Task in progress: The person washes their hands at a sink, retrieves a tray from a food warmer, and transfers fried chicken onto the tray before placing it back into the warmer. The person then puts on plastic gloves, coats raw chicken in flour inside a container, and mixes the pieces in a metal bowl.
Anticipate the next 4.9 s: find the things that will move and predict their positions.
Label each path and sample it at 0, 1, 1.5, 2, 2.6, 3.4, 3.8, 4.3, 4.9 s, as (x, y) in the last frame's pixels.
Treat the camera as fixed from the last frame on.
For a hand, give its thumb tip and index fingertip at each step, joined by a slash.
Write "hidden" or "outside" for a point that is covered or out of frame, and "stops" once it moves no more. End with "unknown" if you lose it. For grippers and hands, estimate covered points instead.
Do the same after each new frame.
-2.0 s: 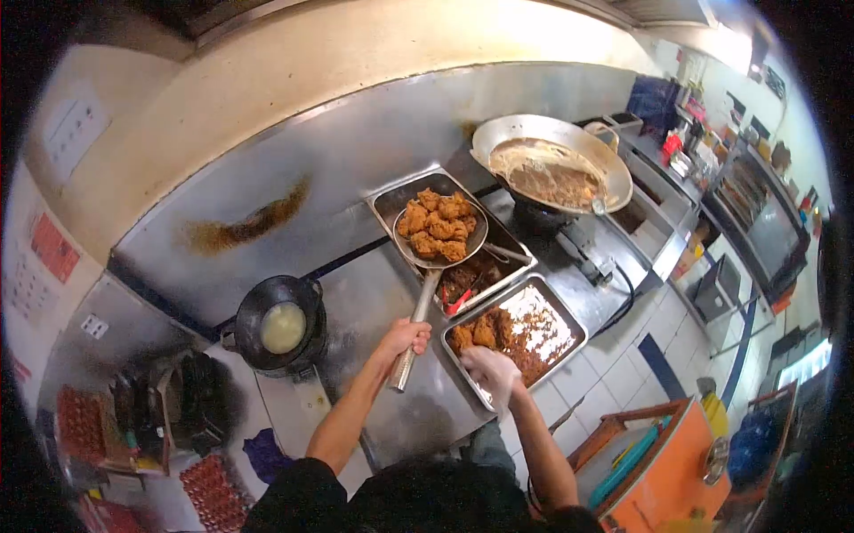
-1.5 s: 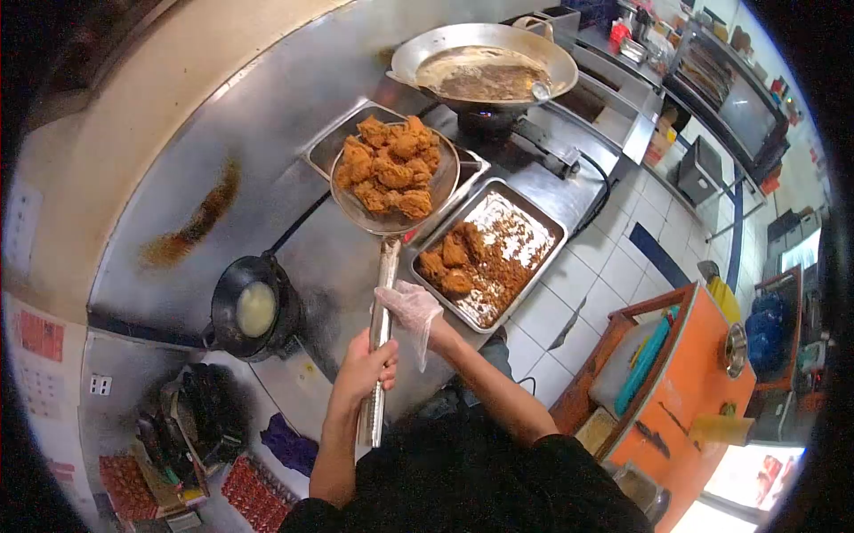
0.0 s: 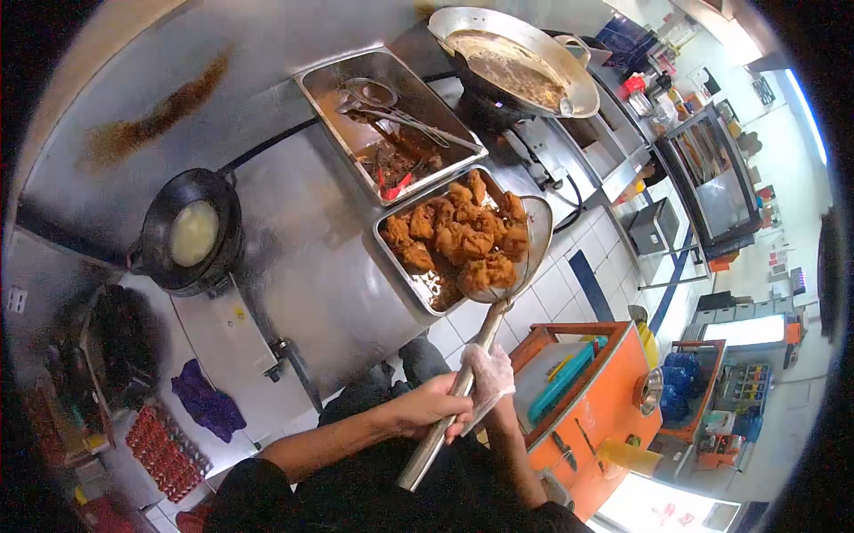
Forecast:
long-handled wire mesh strainer: (514, 266) (510, 272) (504, 283) (512, 289) (519, 303) (536, 303) (532, 274) (537, 264) (506, 230)
batch of fried chicken pieces: (480, 240) (472, 244) (466, 246) (468, 246) (465, 246) (452, 239) stops
left hand: (476, 404)/(476, 394) (414, 397)/(419, 385) (361, 387)/(368, 377) (372, 397)/(378, 377) (380, 434)/(381, 412) (392, 442)/(395, 416) (407, 427)/(407, 398) (419, 430)/(418, 401) (411, 411)/(422, 387)
right hand: (474, 346)/(475, 352) (431, 337)/(440, 345) (411, 327)/(398, 342) (426, 339)/(411, 352) (438, 363)/(424, 375) (445, 374)/(443, 373) (448, 355)/(449, 356) (460, 351)/(455, 352) (439, 324)/(441, 329)

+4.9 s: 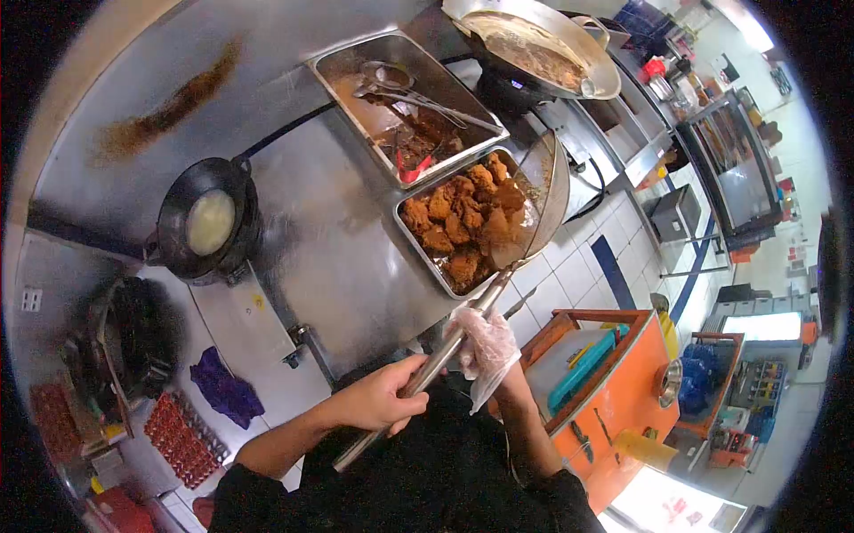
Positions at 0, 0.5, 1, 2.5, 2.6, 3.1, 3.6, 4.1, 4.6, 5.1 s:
long-handled wire mesh strainer: (530, 213) (540, 189) (516, 155) (374, 80) stops
left hand: (429, 401)/(442, 376) (440, 391)/(455, 360) (404, 400)/(412, 362) (324, 185)/(293, 165) (274, 239)/(256, 223) (161, 423)/(163, 422) (146, 390)/(148, 391) (147, 390)/(149, 390) (141, 416)/(142, 420) (128, 406)/(128, 405)
right hand: (461, 310)/(462, 316) (475, 298)/(477, 301) (466, 313)/(464, 287) (448, 327)/(445, 317) (447, 327)/(442, 318) (413, 239)/(413, 234) (427, 395)/(430, 385) (373, 416)/(382, 405) (386, 431)/(390, 426) (388, 432)/(392, 428)

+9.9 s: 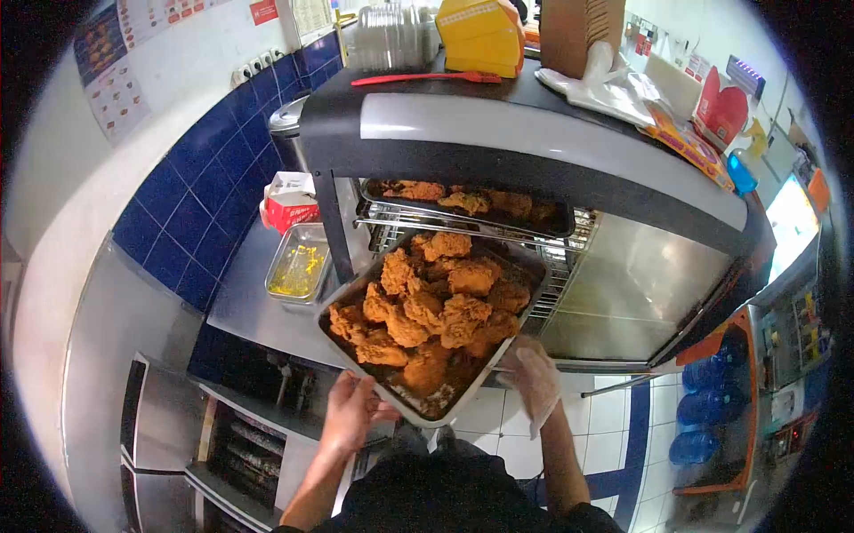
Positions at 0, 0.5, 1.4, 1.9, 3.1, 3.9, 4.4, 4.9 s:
shallow rectangular steel tray: (432, 321) (452, 276) (477, 261) (476, 256) (468, 246) (472, 261) (465, 259) (465, 259)
batch of fried chicken pieces: (430, 312) (450, 271) (472, 260) (475, 253) (467, 243) (469, 259) (462, 257) (462, 257)
sliding glass warmer door: (630, 293) (630, 293) (630, 293) (630, 293) (630, 293) (630, 293) (627, 291) (574, 283)
left hand: (367, 382)/(370, 378) (458, 328)/(459, 328) (418, 301)/(410, 295) (497, 305)/(487, 310) (507, 291)/(505, 287) (452, 296)/(453, 291) (383, 348)/(391, 340) (342, 384)/(352, 381)
right hand: (520, 360)/(522, 339) (525, 311)/(530, 288) (500, 298)/(503, 295) (518, 301)/(527, 283) (519, 302)/(530, 285) (520, 327)/(514, 326) (691, 314)/(698, 304) (659, 313)/(665, 300)

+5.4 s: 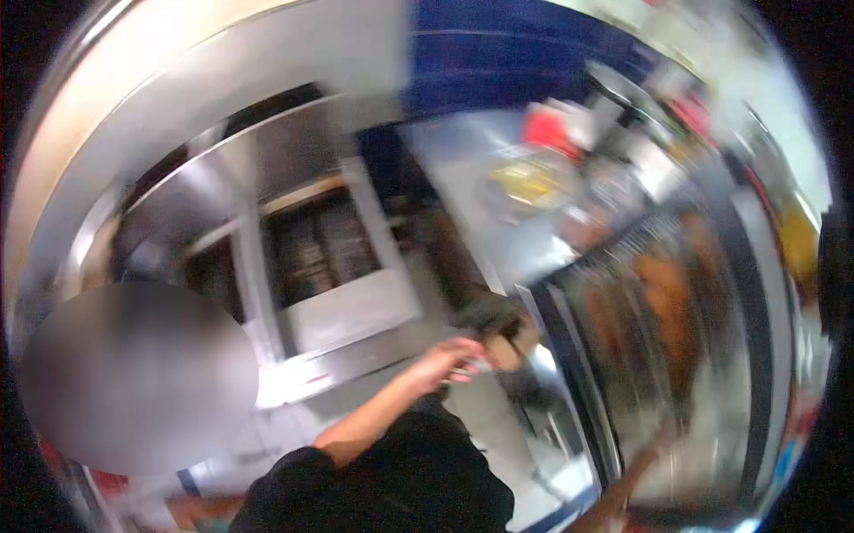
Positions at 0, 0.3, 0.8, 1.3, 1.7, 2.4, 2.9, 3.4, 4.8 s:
sliding glass warmer door: (640, 346) (653, 318) stops
left hand: (476, 349)/(479, 349) (289, 408)/(296, 400) outside outside outside unknown
right hand: (663, 399)/(679, 395) (521, 349)/(542, 332) (186, 406)/(188, 379) (107, 443)/(102, 435) (103, 501)/(101, 499) unknown

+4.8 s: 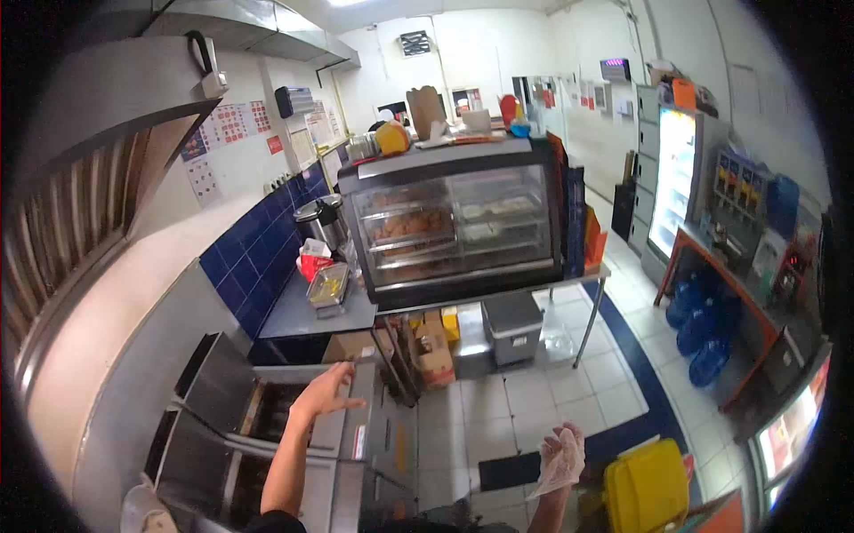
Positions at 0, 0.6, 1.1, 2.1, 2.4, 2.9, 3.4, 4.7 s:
clear disposable plastic glove: (434, 140) (434, 140) (443, 134) (514, 239) (548, 342) outside hidden hidden
left hand: (361, 401)/(354, 376) (441, 145)/(439, 141) (438, 138)/(436, 137) (501, 241)/(519, 249) (546, 335)/(560, 351) outside unknown
right hand: (570, 430)/(571, 424) (631, 329)/(636, 333) (594, 259)/(597, 259) (522, 277)/(535, 280) (539, 361)/(557, 367) outside unknown

